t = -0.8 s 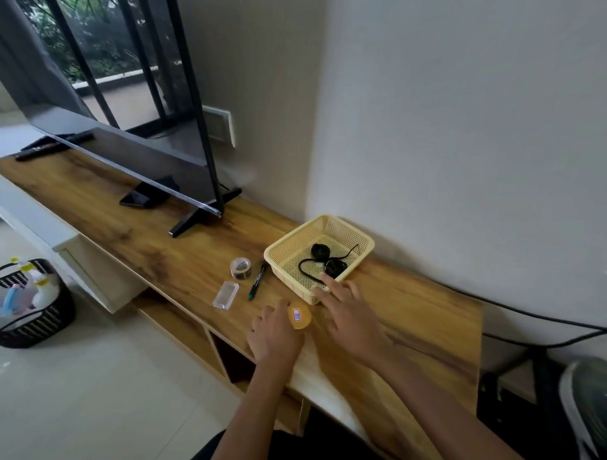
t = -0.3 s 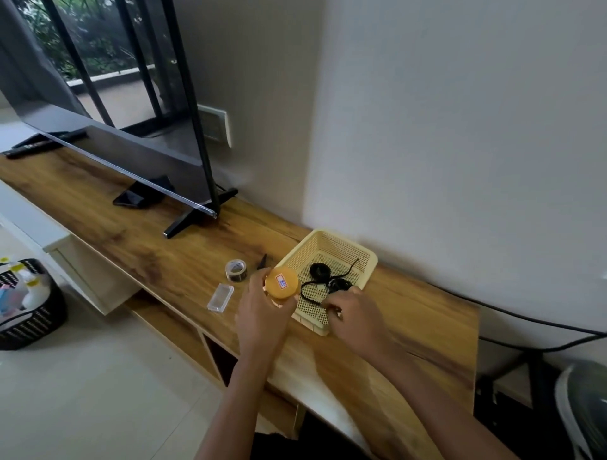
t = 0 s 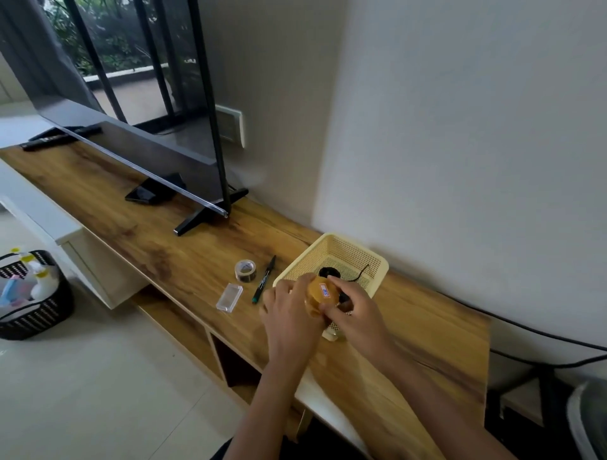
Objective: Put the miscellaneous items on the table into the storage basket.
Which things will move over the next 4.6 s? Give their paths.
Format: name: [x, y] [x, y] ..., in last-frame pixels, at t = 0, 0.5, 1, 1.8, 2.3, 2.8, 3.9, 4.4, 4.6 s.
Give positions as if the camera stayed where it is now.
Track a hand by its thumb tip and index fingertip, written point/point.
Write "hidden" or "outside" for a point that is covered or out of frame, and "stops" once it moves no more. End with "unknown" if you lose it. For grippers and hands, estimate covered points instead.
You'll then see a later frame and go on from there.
small jar with orange lid: [322, 293] [305, 288] [295, 291] stops
roll of clear tape: [246, 270] [246, 270] [246, 270] [315, 272] hidden hidden [318, 313] stops
black and green pen: [264, 280] [264, 280] [264, 280] [264, 280] [264, 280] hidden [337, 249] [326, 258] [319, 263]
small clear plastic case: [230, 298] [230, 298] [230, 298] [230, 298] [230, 298] [229, 296] [247, 260] [266, 264] [268, 265]
left hand: [325, 303]/[309, 267] [280, 302]/[274, 285] [275, 308]/[271, 290] [274, 309]/[268, 291] [278, 307]/[275, 289] [235, 311]/[221, 290] [251, 269]/[239, 262] [276, 269]/[270, 262] [281, 270]/[274, 261]
right hand: [319, 300]/[324, 270] [300, 295]/[309, 271] [282, 253]/[276, 247] [309, 266]/[309, 259] [310, 307]/[320, 301] [255, 284]/[255, 285] [348, 243]/[361, 232] [333, 249]/[345, 242] [318, 256]/[333, 246]

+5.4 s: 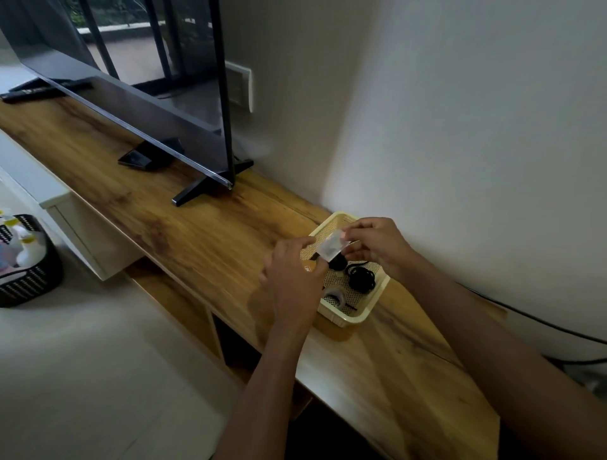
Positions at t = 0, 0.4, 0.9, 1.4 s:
cream plastic basket: [345, 269] [345, 269] [345, 269] [369, 255]
small clear plastic case: [331, 246] [344, 269] [360, 275] [360, 275]
left hand: [319, 257]/[312, 237] [295, 266]/[286, 250] [292, 271]/[281, 259] [334, 271]/[312, 250]
right hand: [341, 239]/[340, 234] [341, 257]/[332, 253] [365, 241]/[358, 237] [398, 261]/[409, 245]

